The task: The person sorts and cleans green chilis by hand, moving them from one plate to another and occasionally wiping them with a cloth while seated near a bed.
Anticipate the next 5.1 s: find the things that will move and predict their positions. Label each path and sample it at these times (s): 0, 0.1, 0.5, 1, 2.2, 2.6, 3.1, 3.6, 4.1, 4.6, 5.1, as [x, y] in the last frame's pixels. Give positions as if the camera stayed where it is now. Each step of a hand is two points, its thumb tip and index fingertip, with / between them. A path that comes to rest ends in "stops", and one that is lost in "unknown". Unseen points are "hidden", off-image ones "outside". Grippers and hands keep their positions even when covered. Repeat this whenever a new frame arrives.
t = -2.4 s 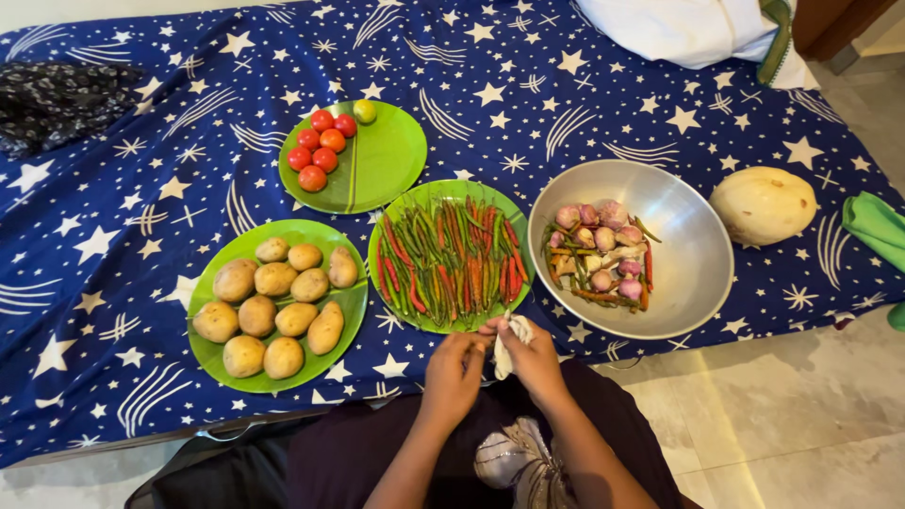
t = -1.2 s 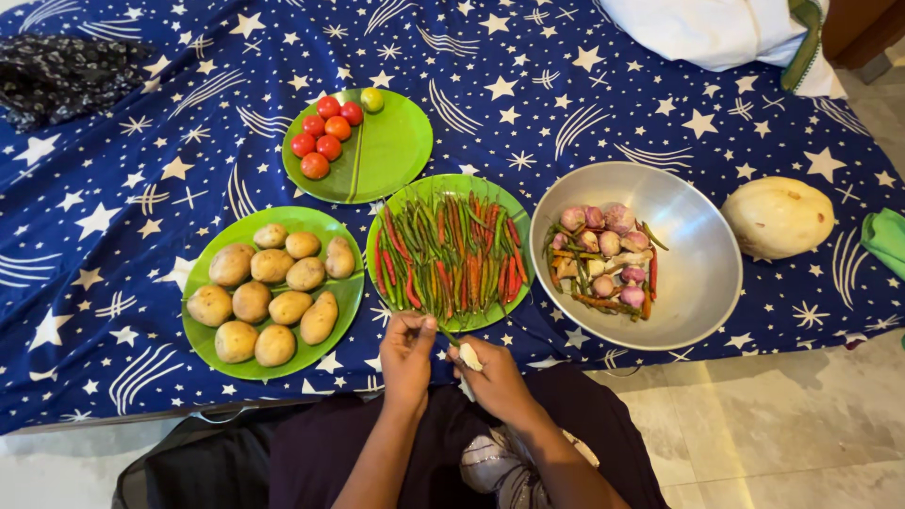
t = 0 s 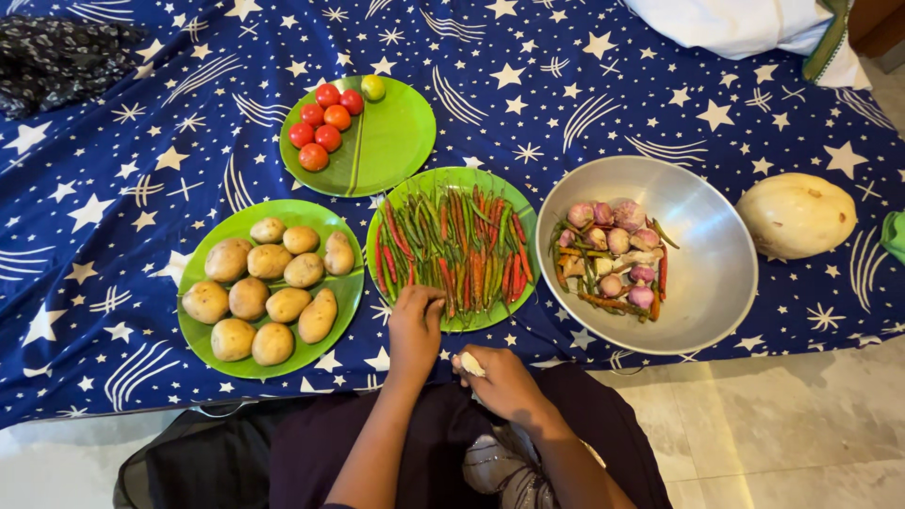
small white cloth: [472, 365] [473, 364] [474, 363] hidden hidden [486, 358] [495, 349] [514, 331] [499, 348] [477, 349] [481, 333]
yellowish green chili: hidden hidden hidden hidden [566, 285] [459, 321] [472, 333] [489, 336] [478, 332] [453, 329] [465, 313]
left hand: [438, 302]/[439, 294] [438, 302]/[440, 295] [432, 308]/[437, 296] [537, 297]/[541, 286] [556, 301]/[551, 284] [448, 337]/[448, 323] [477, 342]/[459, 331] [480, 349]/[456, 338] [480, 344]/[472, 328] [463, 333]/[456, 325] [460, 303]/[457, 305]
right hand: [456, 362]/[459, 371] [455, 363]/[460, 372] [462, 368]/[465, 373] [451, 375]/[449, 365] [461, 369]/[459, 347] [470, 337]/[459, 341] [483, 325]/[469, 327] [507, 309]/[493, 312] [493, 322]/[476, 316] [465, 353]/[460, 343] [462, 326]/[464, 335]

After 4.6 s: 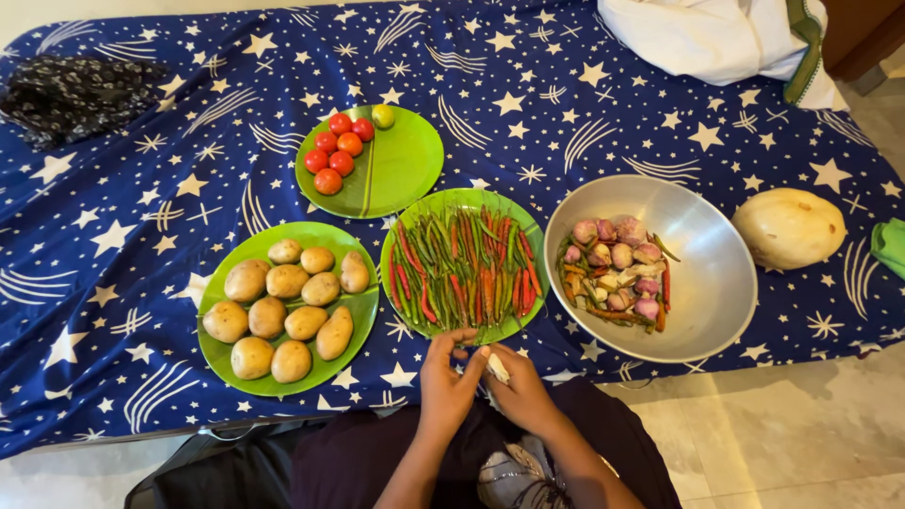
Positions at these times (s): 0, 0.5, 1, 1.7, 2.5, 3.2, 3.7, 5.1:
small white cloth: [496, 368] [499, 351] [485, 370] [479, 379] [498, 371] [516, 364] [520, 355] [527, 354]
yellowish green chili: [472, 348] [482, 332] hidden hidden hidden hidden hidden hidden
left hand: [483, 352]/[476, 343] [477, 322]/[474, 324] [464, 225]/[461, 220] [519, 233]/[526, 216] [596, 271]/[594, 267] [486, 338]/[485, 328] [503, 378]/[501, 368] [504, 365]/[515, 377]
right hand: [485, 371]/[479, 361] [480, 345]/[481, 354] [472, 377]/[478, 380] [469, 390]/[476, 385] [472, 410]/[464, 384] [504, 346]/[490, 339] [506, 341]/[497, 340] [521, 332]/[505, 342]

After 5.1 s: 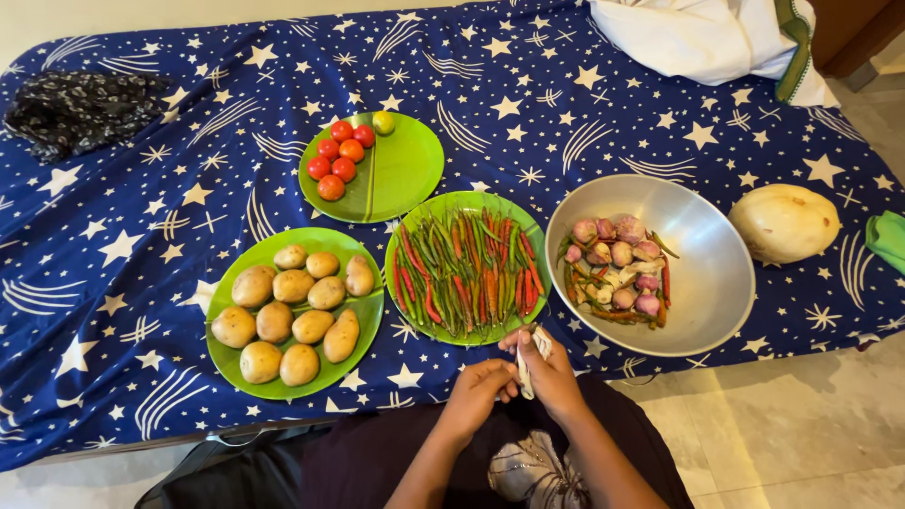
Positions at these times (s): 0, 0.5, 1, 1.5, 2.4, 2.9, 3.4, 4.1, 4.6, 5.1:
small white cloth: [532, 356] [521, 357] [523, 355] [539, 346] [527, 356] [543, 349] [526, 361] [533, 347] [521, 310] [499, 257]
orange-red chili: hidden hidden hidden [518, 351] [507, 352] [521, 352] [488, 348] [507, 329] hidden hidden
left hand: [509, 368]/[521, 379] [506, 364]/[514, 367] [505, 359]/[506, 353] [514, 368]/[512, 369] [507, 366]/[508, 366] [515, 371]/[511, 372] [472, 336]/[471, 335] [463, 321]/[458, 309] [452, 319]/[447, 306] [424, 304]/[419, 293]
right hand: [526, 334]/[510, 345] [504, 348]/[492, 342] [515, 332]/[497, 337] [537, 322]/[518, 326] [516, 333]/[499, 339] [536, 324]/[518, 330] [503, 357]/[499, 367] [506, 345]/[508, 342] [498, 307]/[516, 294] [507, 252]/[492, 248]

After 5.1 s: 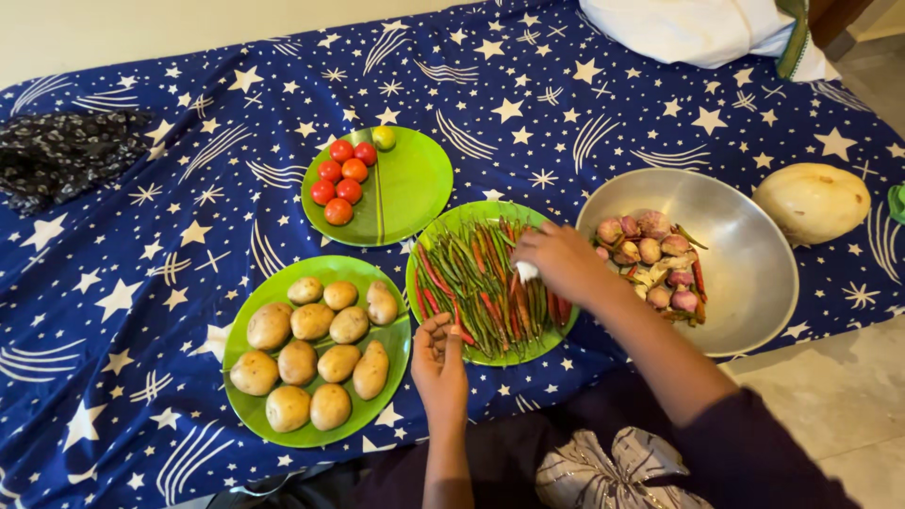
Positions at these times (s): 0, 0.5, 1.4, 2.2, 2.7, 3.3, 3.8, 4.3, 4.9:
small white cloth: [526, 270] [492, 226] [704, 287] [619, 298] [615, 298] [642, 302] [572, 342] [560, 350] [550, 389]
dark green chili: hidden hidden hidden hidden hidden hidden [535, 341] [508, 326] [533, 351]
left hand: [455, 328]/[448, 317] [446, 323]/[439, 312] [451, 333]/[448, 321] [526, 351]/[520, 343] [530, 352]/[524, 345] [535, 360]/[530, 349] [536, 355]/[534, 341] [512, 354]/[513, 345] [525, 380]/[528, 368]
right hand: [534, 264]/[517, 262] [498, 230]/[491, 235] [684, 283]/[687, 273] [605, 305]/[619, 305] [602, 310]/[620, 309] [611, 297]/[608, 294] [543, 357]/[543, 351] [547, 359]/[544, 322] [533, 394]/[520, 353]

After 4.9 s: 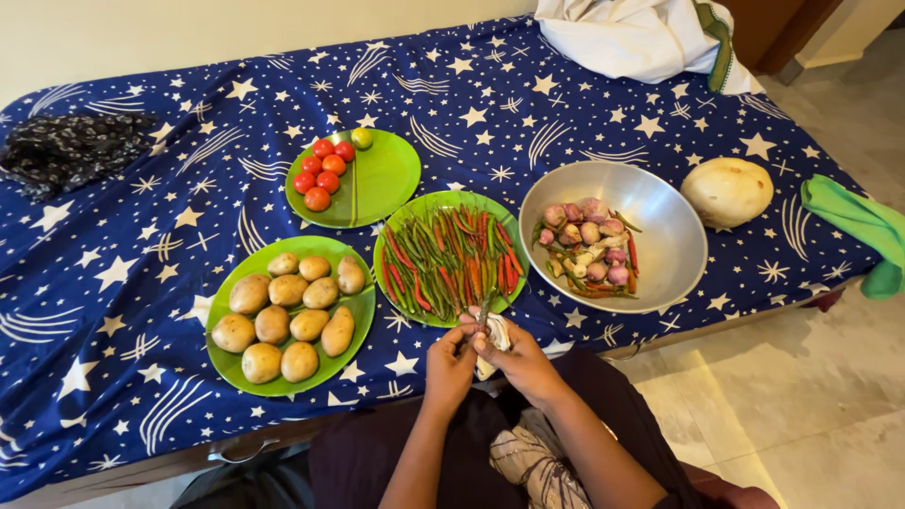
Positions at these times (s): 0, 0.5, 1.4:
small white cloth: [495, 339] [493, 339] [508, 320]
right hand: [478, 341]/[471, 311] [473, 343]/[472, 315] [486, 313]/[479, 315]

